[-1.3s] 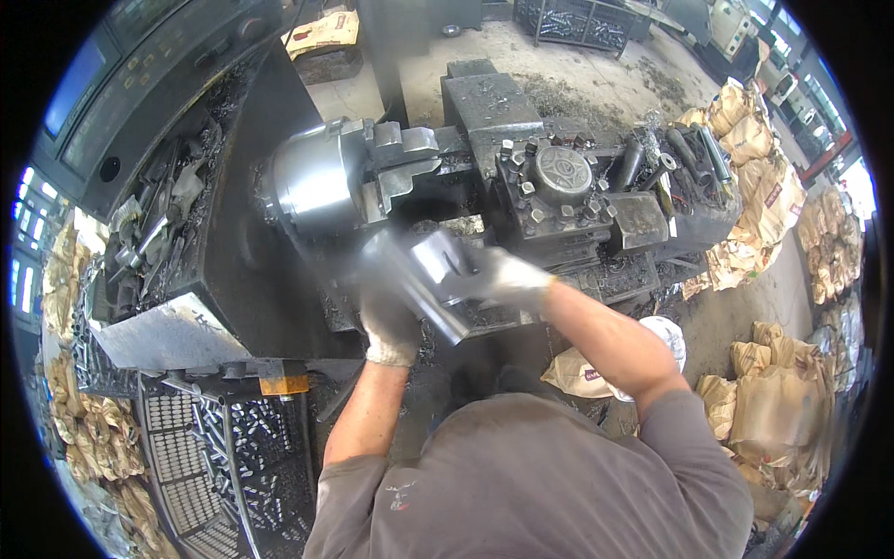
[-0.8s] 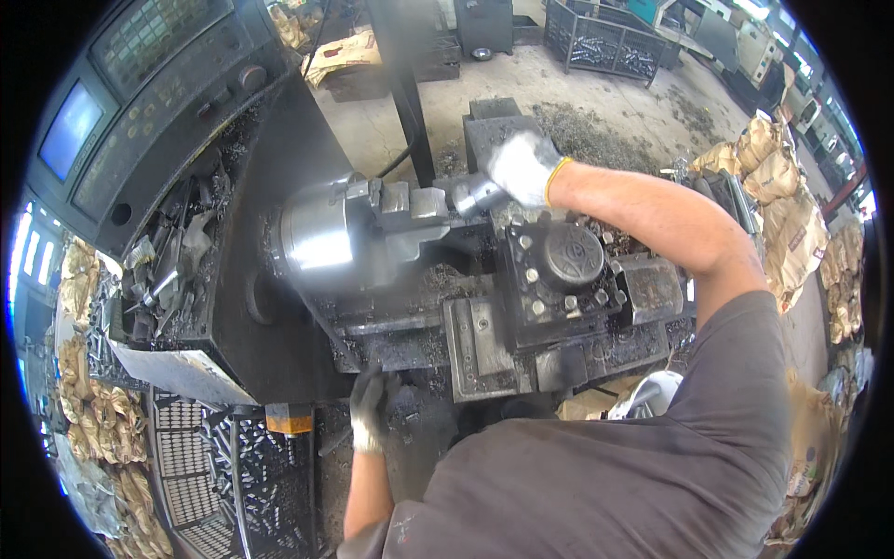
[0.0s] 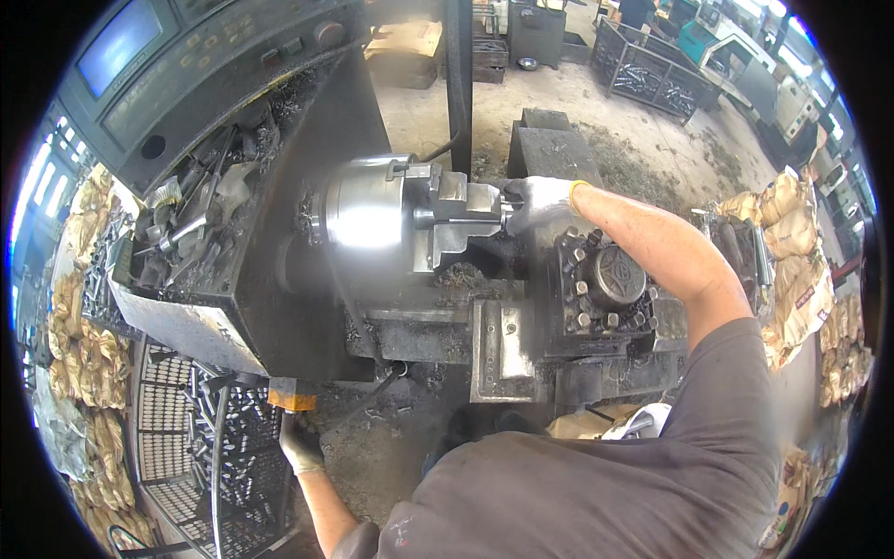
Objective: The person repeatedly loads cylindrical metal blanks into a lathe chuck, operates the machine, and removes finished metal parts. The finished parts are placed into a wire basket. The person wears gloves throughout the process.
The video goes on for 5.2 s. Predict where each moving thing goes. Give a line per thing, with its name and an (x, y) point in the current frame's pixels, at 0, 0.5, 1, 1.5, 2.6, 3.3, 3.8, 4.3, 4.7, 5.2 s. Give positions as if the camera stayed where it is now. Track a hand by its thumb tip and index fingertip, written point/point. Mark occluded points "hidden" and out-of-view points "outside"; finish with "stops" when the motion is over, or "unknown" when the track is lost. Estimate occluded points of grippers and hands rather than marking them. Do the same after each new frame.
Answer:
steel tube: (494, 210) (515, 214) (515, 214) hidden hidden hidden hidden hidden hidden hidden
left hand: (283, 410)/(295, 410) (283, 303)/(253, 275) (371, 150)/(342, 107) outside outside outside outside unknown
right hand: (513, 228)/(509, 206) (601, 364)/(593, 343) (550, 421)/(544, 403) (422, 519)/(408, 506) outside outside unknown

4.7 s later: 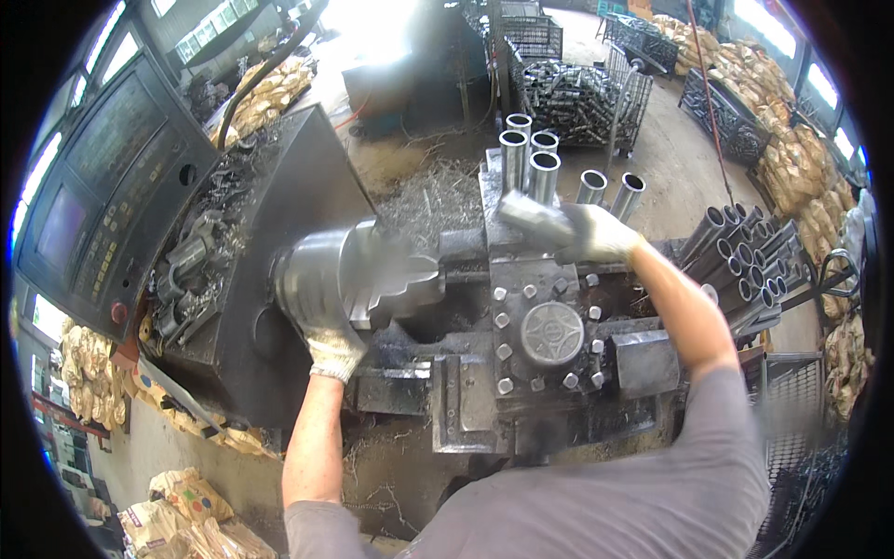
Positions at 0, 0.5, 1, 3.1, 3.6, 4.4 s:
steel tube: (538, 219) (450, 431) (481, 445) (551, 437) stops
split metal clamping sleeve: (549, 224) (464, 417) (432, 440) (449, 427) (483, 262) hidden
steel tube: (543, 179) (543, 179) (543, 179) (441, 403) (472, 265) (443, 264)
left hand: (363, 309)/(326, 270) (444, 411)/(437, 367) (408, 409)/(436, 409) (417, 384)/(458, 374) (405, 376)/(406, 365) (273, 456)/(288, 463)
right hand: (552, 256)/(550, 218) (457, 461)/(459, 420) (477, 475)/(482, 453) (431, 465)/(450, 398) (508, 272)/(495, 245) (452, 292)/(460, 279)

